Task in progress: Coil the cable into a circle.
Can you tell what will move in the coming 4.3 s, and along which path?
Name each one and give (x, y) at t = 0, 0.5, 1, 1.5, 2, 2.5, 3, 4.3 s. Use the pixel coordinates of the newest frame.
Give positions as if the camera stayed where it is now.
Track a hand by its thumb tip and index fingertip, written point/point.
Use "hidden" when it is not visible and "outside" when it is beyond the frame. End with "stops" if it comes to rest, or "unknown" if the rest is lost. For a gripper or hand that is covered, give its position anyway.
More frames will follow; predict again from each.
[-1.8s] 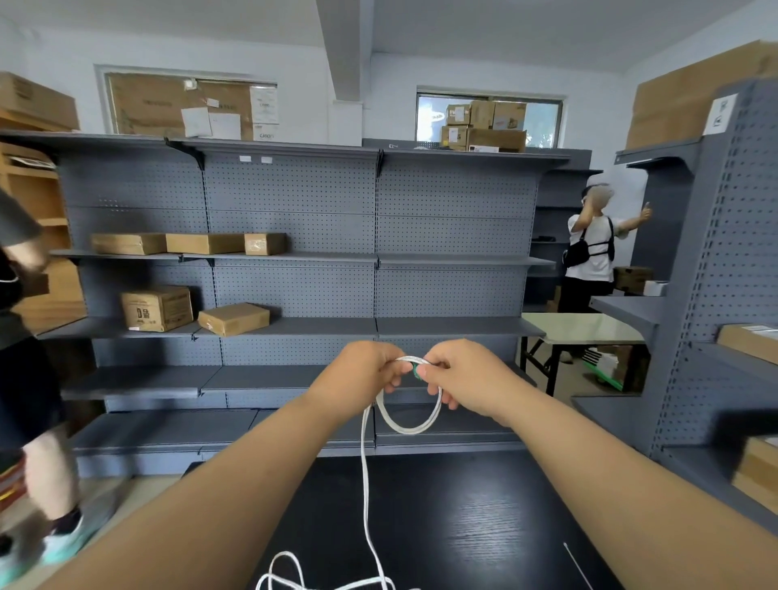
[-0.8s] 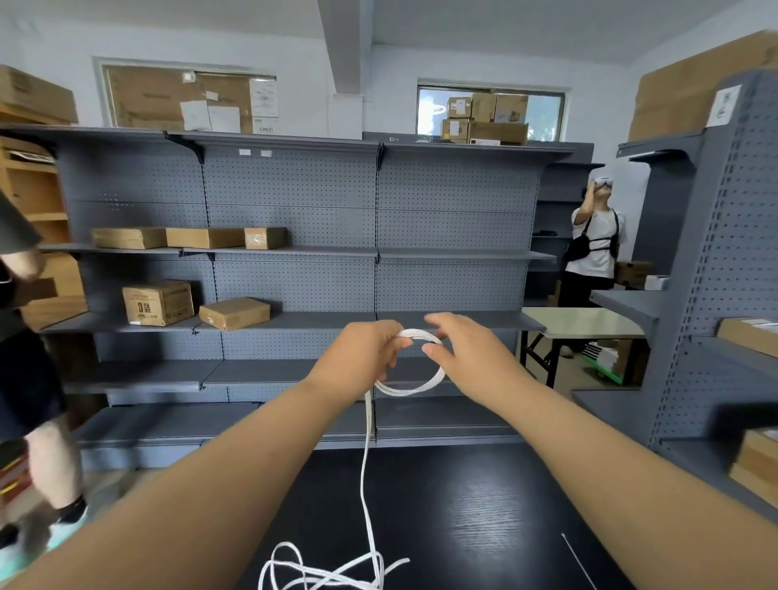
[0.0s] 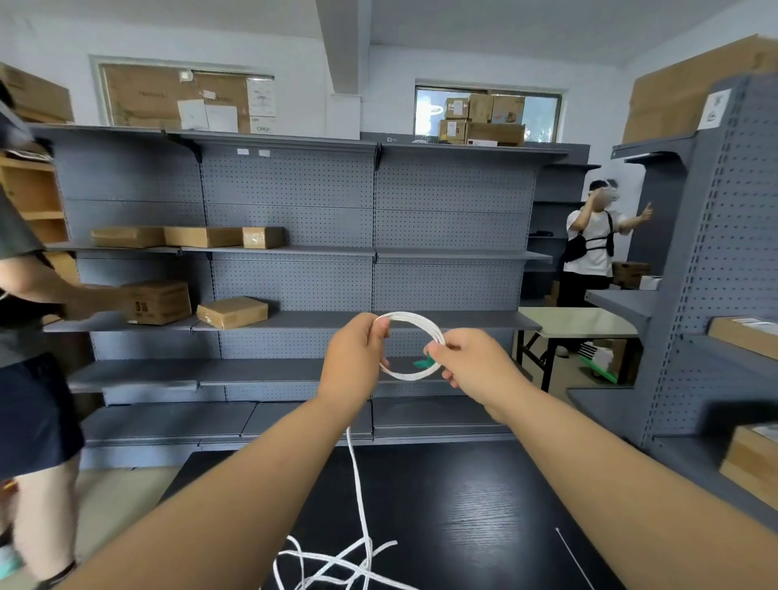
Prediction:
white cable with green connector: (410, 348) (415, 355) (406, 362) (419, 372) (410, 359) (417, 348) (410, 359) (417, 363)
left hand: (381, 312)/(387, 333) (404, 321)/(400, 338) (398, 322)/(394, 346) (407, 349)/(412, 362) (390, 333)/(398, 344) (382, 325)/(400, 343) (403, 320)/(389, 334) (423, 382)/(420, 388)
right hand: (430, 340)/(424, 356) (433, 332)/(429, 351) (426, 352)/(424, 369) (438, 338)/(435, 356) (436, 332)/(424, 345) (446, 329)/(429, 337) (421, 338)/(425, 347) (446, 319)/(438, 339)

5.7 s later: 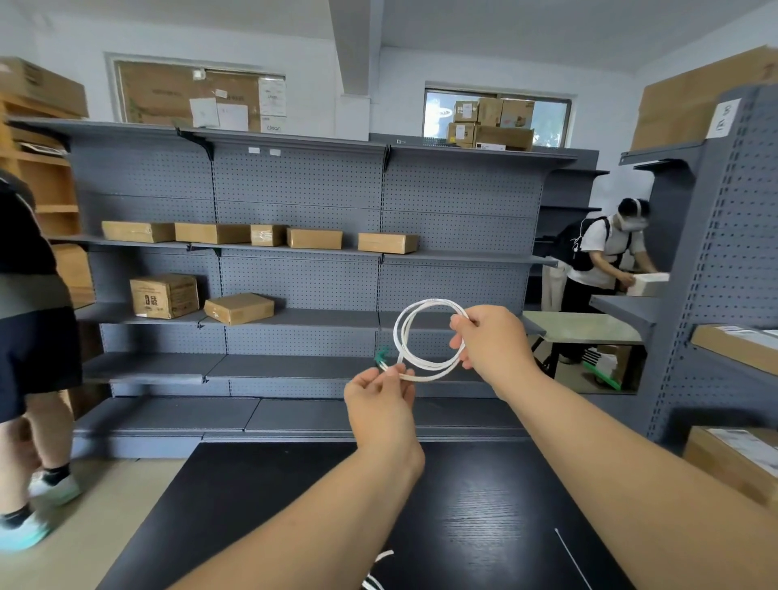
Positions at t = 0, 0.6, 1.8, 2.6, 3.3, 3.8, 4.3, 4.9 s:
white cable with green connector: (428, 341) (415, 344) (414, 344) (400, 361) (405, 377) (409, 386) (413, 365) (409, 367)
left hand: (391, 368)/(387, 364) (364, 330)/(392, 333) (386, 335)/(394, 328) (381, 332)/(393, 318) (390, 344)/(400, 325) (400, 348)/(409, 335) (398, 342)/(409, 345) (395, 335)/(405, 353)
right hand: (458, 313)/(452, 334) (441, 324)/(435, 343) (439, 323)/(427, 335) (411, 328)/(402, 339) (403, 344)/(418, 355) (406, 354)/(421, 355) (422, 332)/(432, 342) (423, 344)/(419, 347)

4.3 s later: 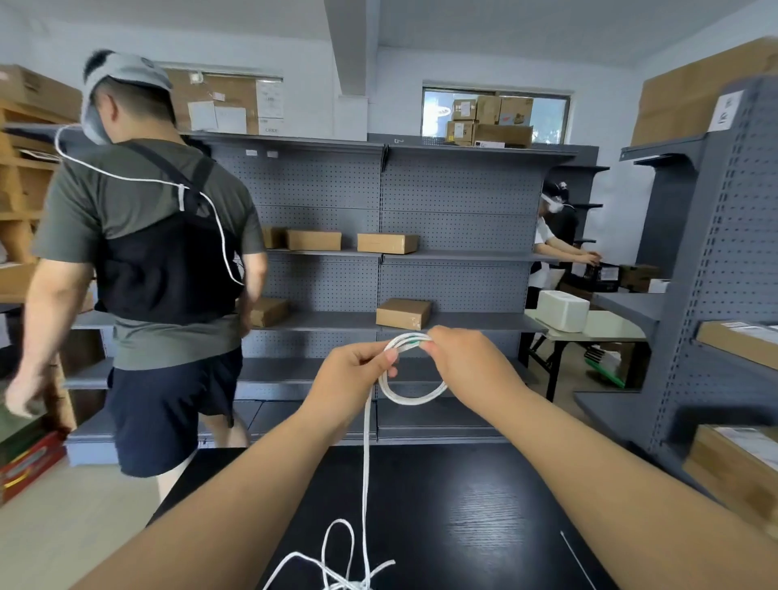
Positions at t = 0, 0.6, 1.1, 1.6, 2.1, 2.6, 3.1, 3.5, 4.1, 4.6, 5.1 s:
white cable with green connector: (411, 370) (407, 372) (409, 373) (415, 364) (417, 360) (418, 351) (413, 343) (406, 340) (405, 350) (406, 348) (399, 346)
left hand: (395, 346)/(407, 349) (392, 340)/(403, 358) (408, 333)/(418, 333) (402, 324)/(406, 344) (397, 338)/(408, 320) (392, 336)/(406, 328) (383, 312)/(380, 333) (375, 307)/(370, 327) (380, 323)/(392, 353) (360, 306)/(392, 325) (362, 293)/(382, 322)
right hand: (420, 336)/(431, 346) (421, 348)/(417, 351) (419, 340)/(426, 347) (435, 333)/(438, 345) (440, 327)/(440, 333) (442, 322)/(432, 329) (428, 325)/(427, 328) (420, 312)/(415, 337) (438, 312)/(425, 335) (442, 321)/(423, 348) (419, 318)/(404, 333)

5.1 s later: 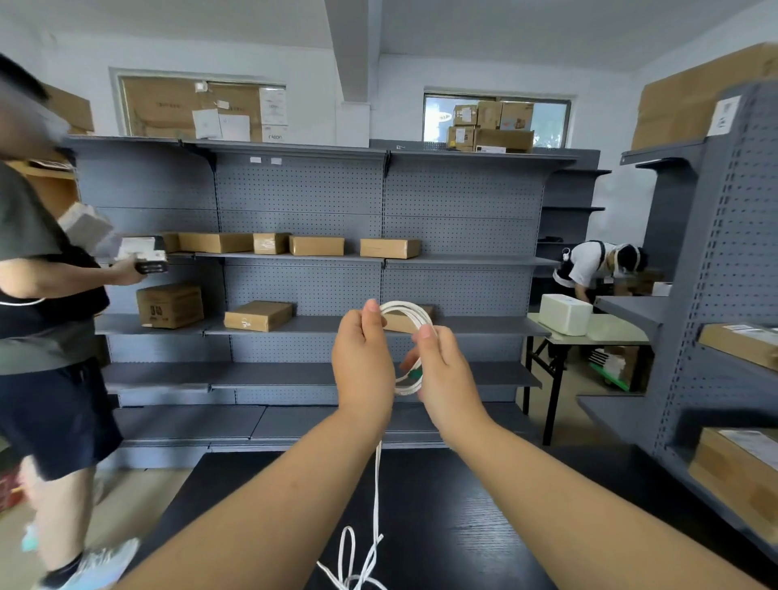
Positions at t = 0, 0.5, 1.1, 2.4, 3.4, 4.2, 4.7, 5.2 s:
white cable with green connector: (402, 349) (410, 349) (421, 372) (406, 333) (393, 346) (394, 362) (395, 363) (409, 345)
left hand: (366, 298)/(386, 325) (368, 315)/(395, 336) (393, 311)/(409, 354) (365, 301)/(380, 332) (365, 289)/(374, 334) (382, 313)/(378, 341) (400, 323)/(394, 342) (385, 315)/(402, 342)
right hand: (422, 322)/(407, 337) (441, 323)/(425, 342) (422, 329)/(431, 346) (430, 331)/(412, 344) (419, 321)/(411, 344) (404, 335)/(403, 338) (410, 324)/(410, 320) (438, 320)/(427, 327)

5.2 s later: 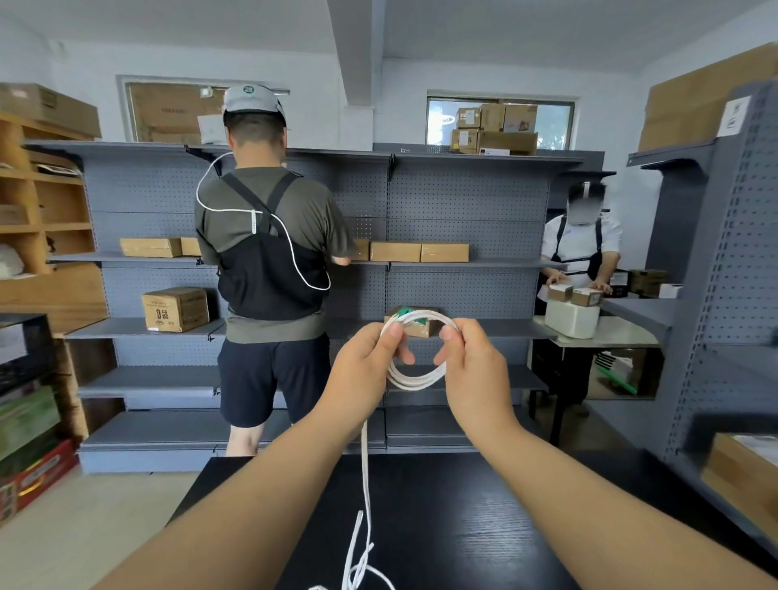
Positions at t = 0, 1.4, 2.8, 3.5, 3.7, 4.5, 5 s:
white cable with green connector: (419, 350) (417, 368) (426, 357) (423, 372) (424, 361) (424, 362) (418, 352)
left hand: (395, 320)/(412, 347) (406, 337)/(396, 357) (408, 332)/(417, 354) (420, 338)/(398, 340) (413, 334)/(400, 355) (418, 318)/(413, 334) (403, 305)/(398, 333)
right hand: (448, 325)/(437, 332) (436, 338)/(429, 347) (456, 329)/(456, 318) (445, 347)/(440, 338) (449, 336)/(450, 338) (438, 340)/(441, 356) (430, 343)/(422, 359)

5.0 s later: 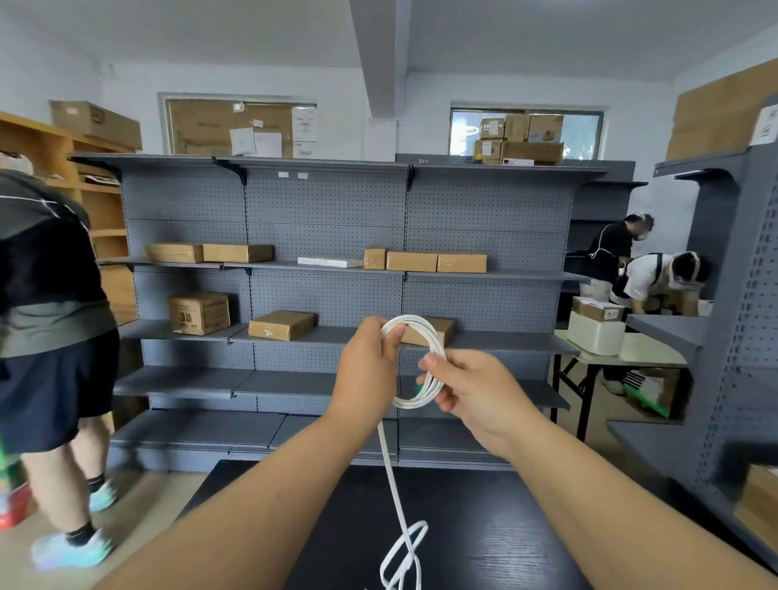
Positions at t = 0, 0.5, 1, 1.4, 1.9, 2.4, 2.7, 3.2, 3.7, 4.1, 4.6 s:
white cable with green connector: (410, 364) (415, 363) (401, 353) (401, 347) (398, 348) (394, 342) (394, 353) (390, 360) (390, 336) (391, 358) (403, 349)
left hand: (397, 316)/(390, 344) (403, 319)/(396, 347) (378, 318)/(388, 341) (380, 309)/(390, 331) (378, 306)/(380, 332) (367, 300)/(374, 325) (378, 307)/(373, 336) (386, 316)/(378, 339) (366, 309)/(360, 333) (393, 328)/(378, 330) (386, 328)/(378, 343)
right hand: (423, 356)/(414, 371) (432, 347)/(420, 350) (434, 362)/(416, 337) (419, 365)/(409, 349) (431, 380)/(423, 366) (415, 384)/(420, 372) (444, 326)/(432, 331) (402, 325)/(408, 344) (413, 320)/(413, 339) (412, 329)/(414, 323) (430, 328)/(430, 338)

